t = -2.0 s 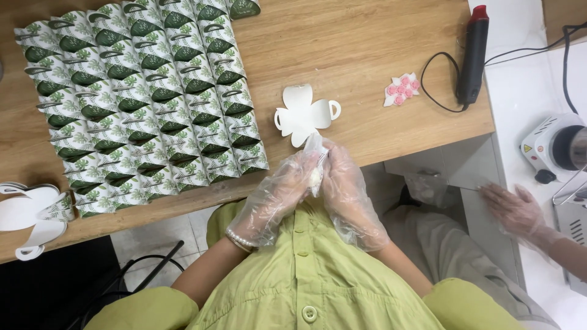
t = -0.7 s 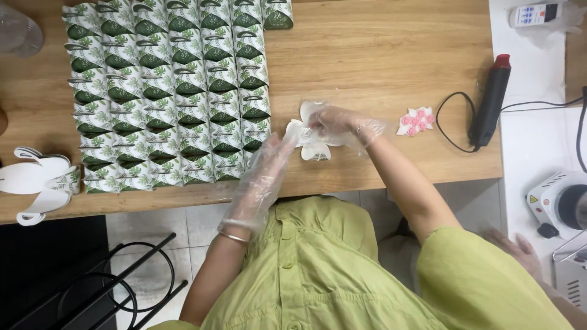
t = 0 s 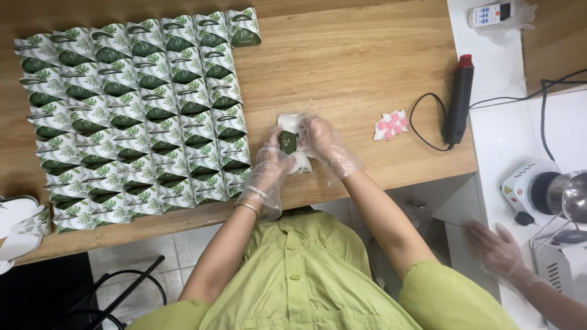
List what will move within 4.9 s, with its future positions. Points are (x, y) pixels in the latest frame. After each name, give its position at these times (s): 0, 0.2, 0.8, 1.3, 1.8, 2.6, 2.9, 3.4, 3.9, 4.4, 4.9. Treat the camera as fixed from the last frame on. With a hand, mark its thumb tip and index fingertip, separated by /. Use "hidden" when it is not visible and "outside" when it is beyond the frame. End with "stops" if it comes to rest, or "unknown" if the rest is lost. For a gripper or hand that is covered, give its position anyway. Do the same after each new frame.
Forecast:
green and white leaf-print folding gift box: (293, 143) (295, 143) (293, 147) (300, 148) (294, 147) (297, 152) (297, 151) (302, 153) (302, 151) (306, 151) (311, 160)
left hand: (294, 160)/(278, 127) (294, 160)/(287, 127) (300, 158)/(295, 135) (300, 161)/(298, 138) (302, 158)/(294, 136) (282, 151)/(268, 128) (280, 140)/(290, 127) (298, 156)/(306, 137) (297, 162)/(310, 134) (308, 152)/(305, 140) (305, 152)/(304, 149)
right hand: (303, 139)/(299, 131) (307, 134)/(300, 131) (305, 137)/(303, 129) (321, 148)/(322, 135) (301, 161)/(300, 147) (314, 156)/(308, 142) (313, 164)/(306, 153) (313, 161)/(305, 149) (314, 157)/(306, 147) (322, 157)/(312, 144) (328, 147)/(327, 139)

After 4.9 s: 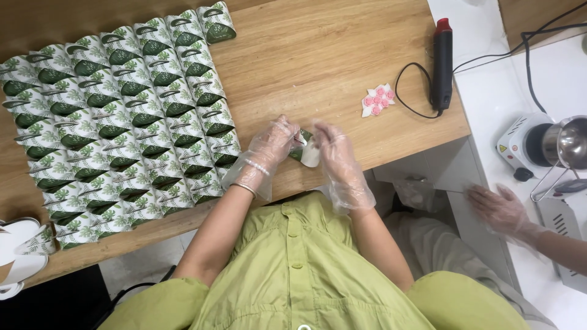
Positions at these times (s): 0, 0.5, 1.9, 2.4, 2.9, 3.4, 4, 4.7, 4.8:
green and white leaf-print folding gift box: (304, 148) (303, 145) (302, 141) (299, 142) (286, 139) (252, 92) (200, 47) (194, 49) (194, 49)
left hand: (296, 141)/(294, 138) (298, 143)/(296, 137) (294, 148)/(292, 124) (296, 153)/(295, 124) (291, 154)/(279, 125) (250, 198)/(247, 186) (213, 222)/(202, 200) (273, 218)/(296, 211) (296, 229)/(313, 224)
right hand: (317, 132)/(315, 125) (313, 145)/(316, 145) (313, 157)/(320, 130) (304, 149)/(304, 139) (292, 142)/(291, 138) (258, 89)/(253, 84) (199, 38)/(196, 27) (233, 101)/(276, 54) (236, 116)/(251, 68)

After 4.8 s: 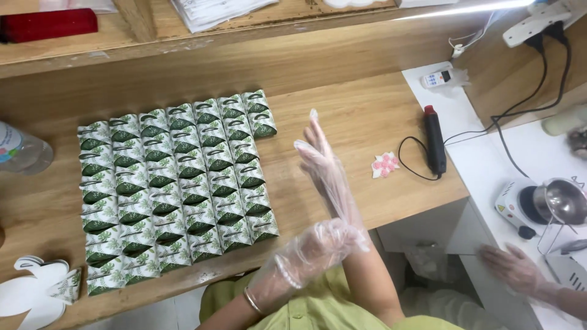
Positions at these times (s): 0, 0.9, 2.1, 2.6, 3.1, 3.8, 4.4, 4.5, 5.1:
flat petal-shaped gift box blank: (39, 293) (39, 293) (38, 271) (52, 264) (48, 267) (1, 273) (41, 256) (47, 254) outside
left hand: (342, 243)/(358, 236) (271, 235)/(228, 217) (14, 249)/(22, 231) (31, 242)/(38, 232) (27, 246)/(34, 240) (9, 265)/(13, 257) (68, 250)/(74, 251) (67, 248)/(73, 249) outside/(2, 300)
right hand: (303, 142)/(314, 116) outside (123, 296)/(125, 293) (116, 304)/(121, 300) (99, 314)/(106, 305) (79, 278)/(84, 250) (88, 302)/(98, 277) (89, 303)/(98, 278) (95, 288)/(109, 265)

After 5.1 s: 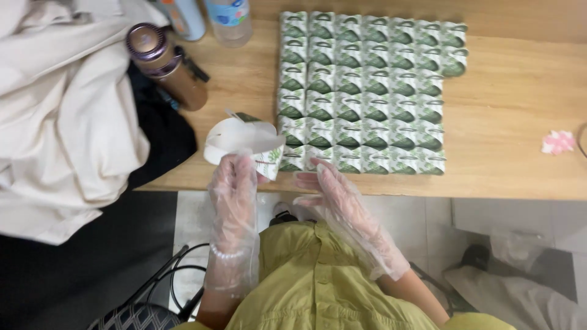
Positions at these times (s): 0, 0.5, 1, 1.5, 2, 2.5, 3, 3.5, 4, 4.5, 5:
flat petal-shaped gift box blank: (244, 142) (451, 169) (478, 146) stops
printed white instruction card: hidden hidden hidden outside outside outside outside outside outside (535, 185) (520, 179)
left hand: (248, 159)/(256, 163) (428, 220)/(422, 215) (546, 182)/(539, 180) (580, 130)/(579, 121) (523, 146)/(533, 138) (501, 160)/(499, 148) (542, 167)/(536, 165) outside/(577, 59) outside/(585, 158) (545, 187)/(557, 183) (525, 176)/(522, 175)
right hand: (322, 174)/(311, 161) (441, 181)/(427, 172) (477, 157)/(472, 154) (512, 153)/(528, 143) outside outside outside outside outside (536, 163)/(508, 157) (528, 170)/(522, 141)

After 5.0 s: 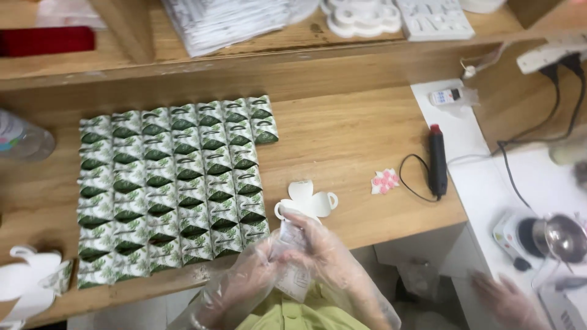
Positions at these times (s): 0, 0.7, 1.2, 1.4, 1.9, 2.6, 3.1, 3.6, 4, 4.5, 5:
flat petal-shaped gift box blank: (306, 205) (306, 205) (298, 218) (301, 227) (255, 262) (167, 291) (175, 290) (192, 276) (184, 276) (11, 311) outside
printed white instruction card: (293, 258) (342, 206) (349, 223) (382, 164) outside hidden hidden hidden hidden hidden hidden
stack of printed white instruction cards: (229, 20) (229, 20) (229, 20) (229, 20) (229, 20) outside outside outside outside hidden hidden
left hand: (295, 256)/(299, 252) (246, 224)/(252, 199) (271, 217)/(270, 209) (261, 226)/(262, 211) (210, 272)/(217, 252) (120, 293)/(132, 269) (130, 297)/(140, 270) (148, 282)/(156, 264) (142, 289)/(146, 271) outside outside/(6, 306)
right hand: (287, 253)/(283, 219) (354, 206)/(358, 203) (365, 221)/(367, 219) (404, 174)/(400, 165) outside outside outside outside outside (228, 124)/(229, 106) (80, 283)/(65, 276)

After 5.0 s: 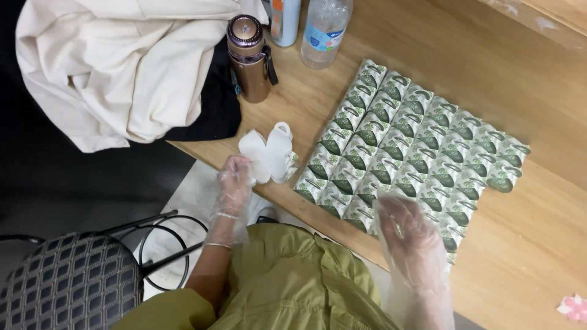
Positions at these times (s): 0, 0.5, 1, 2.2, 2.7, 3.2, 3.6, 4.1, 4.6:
flat petal-shaped gift box blank: (266, 156) (262, 152) (263, 156) (304, 113) (328, 121) (328, 121) (328, 121) (328, 121) hidden
stack of flat petal-shaped box blanks: (272, 161) (263, 154) (263, 158) (303, 115) (330, 124) (330, 124) (330, 124) (330, 124) hidden
left hand: (246, 162)/(249, 163) (252, 163)/(240, 149) (255, 176)/(254, 176) (289, 130)/(277, 124) (303, 214)/(303, 196) (413, 307)/(416, 291) (334, 293)/(333, 281) outside/(257, 319) outside
right hand: (382, 214)/(378, 201) (270, 196)/(273, 177) (286, 198)/(290, 186) (317, 242)/(323, 223) (372, 268)/(376, 250) (445, 325)/(446, 315) (383, 283)/(375, 270) (293, 284)/(279, 279) outside

